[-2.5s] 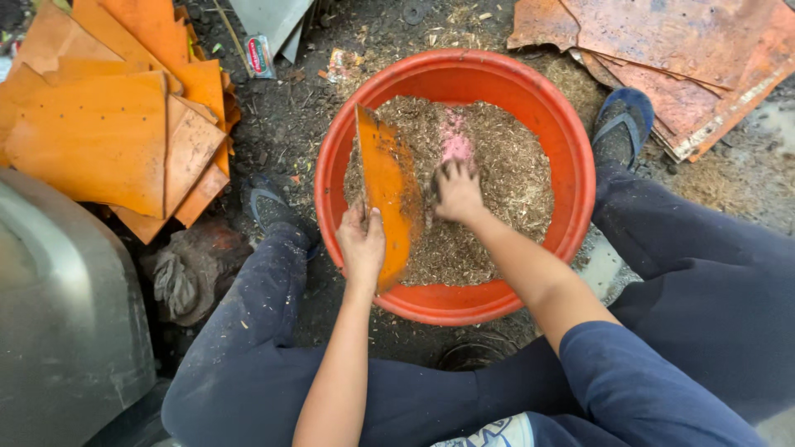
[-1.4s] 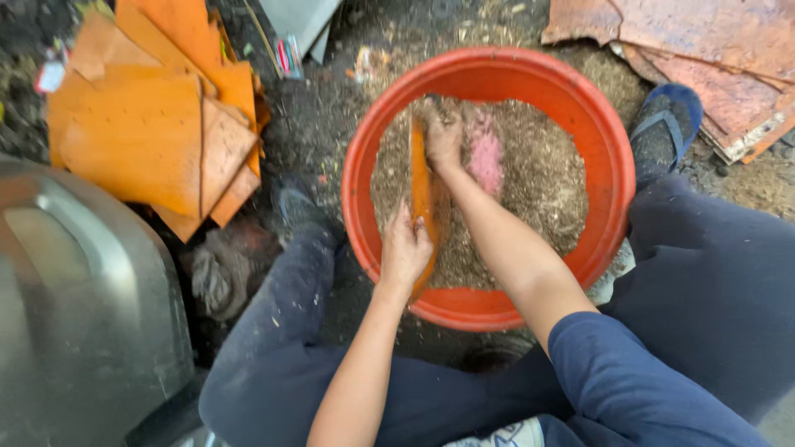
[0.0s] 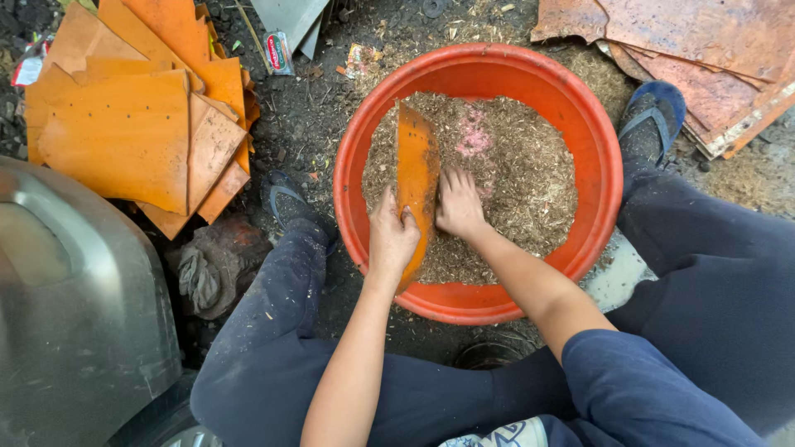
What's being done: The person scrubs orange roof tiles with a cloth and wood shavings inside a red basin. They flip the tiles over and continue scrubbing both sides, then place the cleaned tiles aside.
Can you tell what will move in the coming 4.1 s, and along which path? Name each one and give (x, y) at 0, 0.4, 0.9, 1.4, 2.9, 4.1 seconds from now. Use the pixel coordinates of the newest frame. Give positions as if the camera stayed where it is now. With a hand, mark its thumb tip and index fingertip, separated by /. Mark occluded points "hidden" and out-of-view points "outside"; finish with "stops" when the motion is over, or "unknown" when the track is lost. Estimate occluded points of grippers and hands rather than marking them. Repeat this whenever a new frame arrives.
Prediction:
orange roof tile: (417, 186) (415, 194) (429, 175) (419, 194) (412, 198) (411, 197)
left hand: (405, 210)/(401, 185) (403, 213)/(396, 189) (418, 223)/(416, 194) (408, 219)/(409, 201) (398, 215)/(395, 203) (398, 219)/(392, 209)
right hand: (449, 206)/(446, 168) (460, 178)/(457, 177) (450, 91)/(438, 104) (430, 129)/(433, 110) (434, 162)/(437, 142) (435, 155)/(446, 137)

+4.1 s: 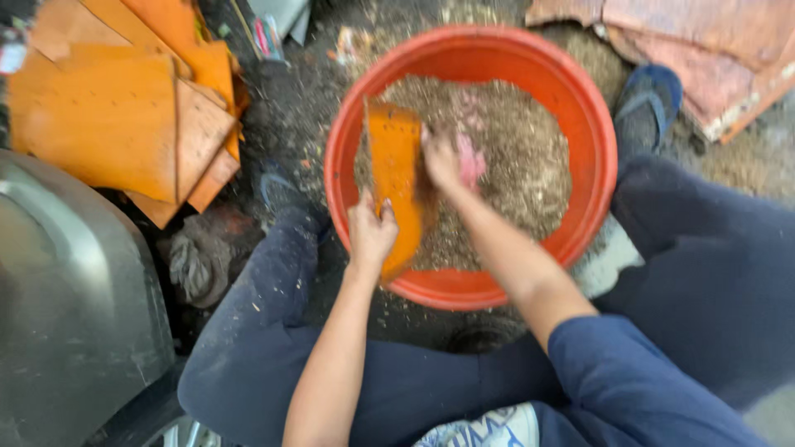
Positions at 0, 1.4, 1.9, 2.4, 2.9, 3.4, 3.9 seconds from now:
orange roof tile: (400, 184) (420, 173) (415, 176) (415, 177) (394, 183) (393, 185) (388, 178)
left hand: (386, 206)/(381, 196) (396, 208)/(391, 186) (392, 205)/(387, 187) (392, 205)/(388, 183) (383, 203)/(370, 182) (386, 185)/(381, 182) (380, 181)/(380, 183)
right hand: (424, 142)/(435, 123) (444, 129)/(437, 123) (443, 129)/(442, 129) (442, 129)/(438, 121) (446, 227)/(440, 196) (411, 170)/(403, 157) (413, 181)/(418, 160)

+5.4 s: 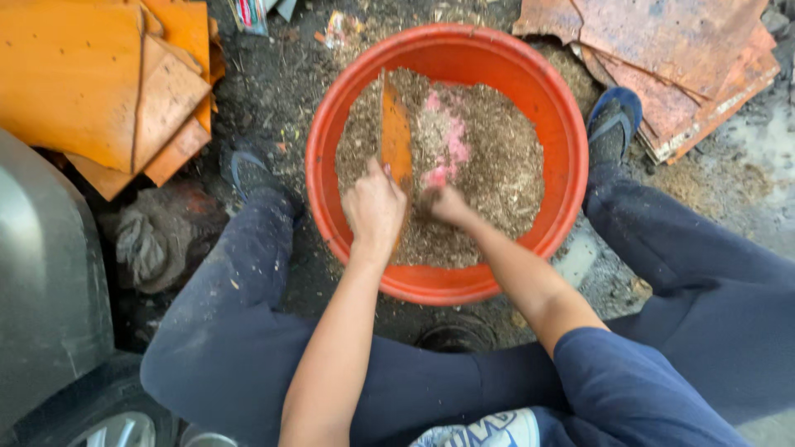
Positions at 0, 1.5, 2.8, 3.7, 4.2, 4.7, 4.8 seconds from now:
orange roof tile: (395, 161) (385, 151) (389, 165) (388, 157) (380, 154) (391, 162) (382, 159)
left hand: (385, 168)/(376, 168) (370, 157)/(369, 172) (370, 141)/(369, 154) (377, 141)/(374, 151) (369, 150)/(368, 160) stops
right hand: (428, 207)/(419, 197) (392, 192)/(403, 172) (403, 233)/(407, 222) (430, 200)/(423, 182) (399, 194)/(398, 181) (401, 176)/(406, 167) (401, 183)/(406, 165)

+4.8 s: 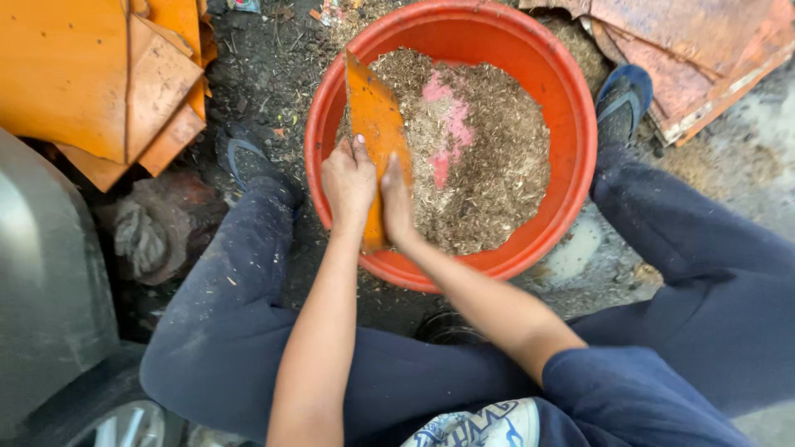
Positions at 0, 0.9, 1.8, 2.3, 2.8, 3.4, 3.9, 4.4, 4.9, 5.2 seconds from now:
orange roof tile: (378, 144) (387, 160) (374, 133) (396, 147) (403, 151) (411, 157) (401, 164) (397, 144) (412, 132) (420, 152)
left hand: (361, 133)/(361, 152) (364, 144)/(364, 161) (353, 139)/(347, 145) (382, 146)/(378, 153) (395, 131)/(401, 133) (390, 154)/(395, 163) (385, 146)/(393, 155) (380, 132)/(391, 139) (390, 113)/(399, 133) (398, 122)/(403, 131)
right hand: (400, 169)/(405, 150) (416, 206)/(411, 177) (424, 223)/(427, 199) (433, 157)/(428, 139) (411, 126)/(414, 108) (422, 116)/(430, 108) (410, 147)/(422, 138) (407, 181)/(414, 157) (419, 186)/(427, 165) (442, 192)/(445, 187)

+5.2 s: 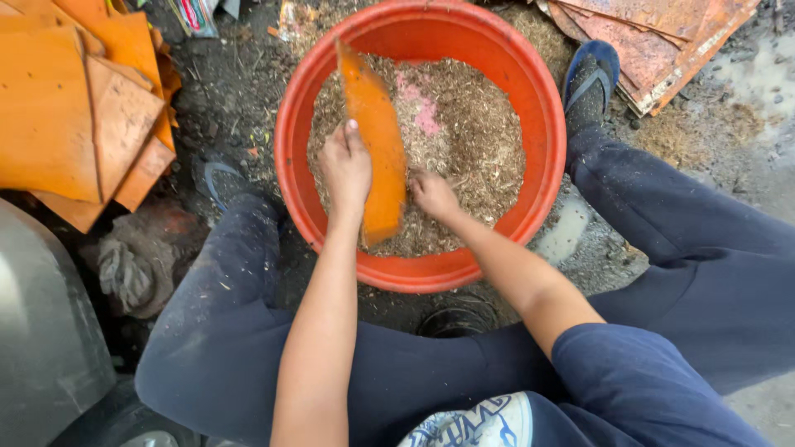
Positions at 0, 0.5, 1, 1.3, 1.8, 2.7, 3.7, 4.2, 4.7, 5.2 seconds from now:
orange roof tile: (376, 143) (374, 128) (357, 133) (354, 134) (359, 130) (360, 136) (365, 150) (366, 139) (373, 136) (364, 132)
left hand: (349, 115)/(356, 123) (357, 117)/(365, 107) (335, 121)/(344, 126) (331, 118)/(342, 126) (336, 115)/(344, 128) (330, 125)/(340, 136) (350, 137)/(357, 147) (361, 134)/(366, 135) (364, 132)/(366, 134) (333, 125)/(350, 145)
right hand: (407, 182)/(409, 176) (398, 199)/(404, 167) (398, 176)/(399, 171) (382, 155)/(386, 133) (386, 143)/(392, 130) (378, 169)/(388, 147) (362, 89)/(354, 55) (365, 64)/(369, 26) (373, 70)/(383, 35) (361, 165)/(370, 134)

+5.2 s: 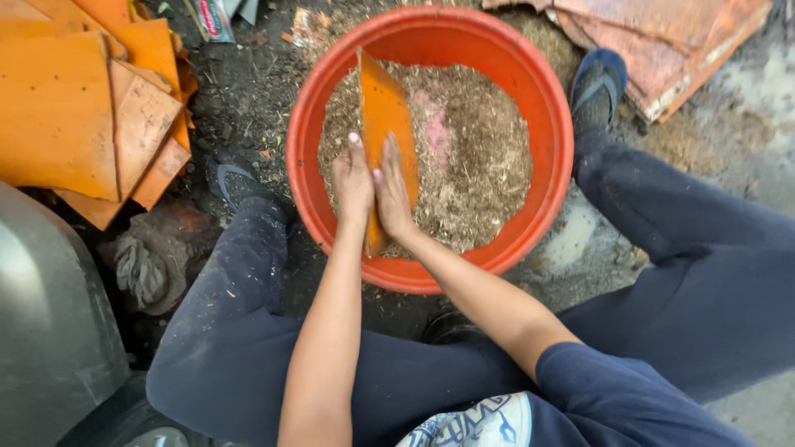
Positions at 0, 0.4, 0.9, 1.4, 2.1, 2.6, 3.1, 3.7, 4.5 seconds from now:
orange roof tile: (385, 147) (382, 155) (407, 133) (401, 147) (405, 144) (377, 148) (371, 151) (369, 160) (378, 155)
left hand: (357, 140)/(372, 159) (356, 137)/(374, 149) (388, 136)/(384, 130) (378, 128)/(380, 127) (391, 125)/(394, 140) (354, 128)/(363, 133) (343, 139)/(347, 137) (333, 141)/(339, 139) (353, 137)/(357, 158)
right hand: (381, 179)/(390, 150) (382, 177)/(383, 145) (406, 191)/(410, 172) (422, 204)/(423, 191) (399, 257)/(402, 226) (399, 186)/(401, 177) (393, 218)/(401, 199) (406, 198)/(416, 181) (404, 181)/(405, 161)

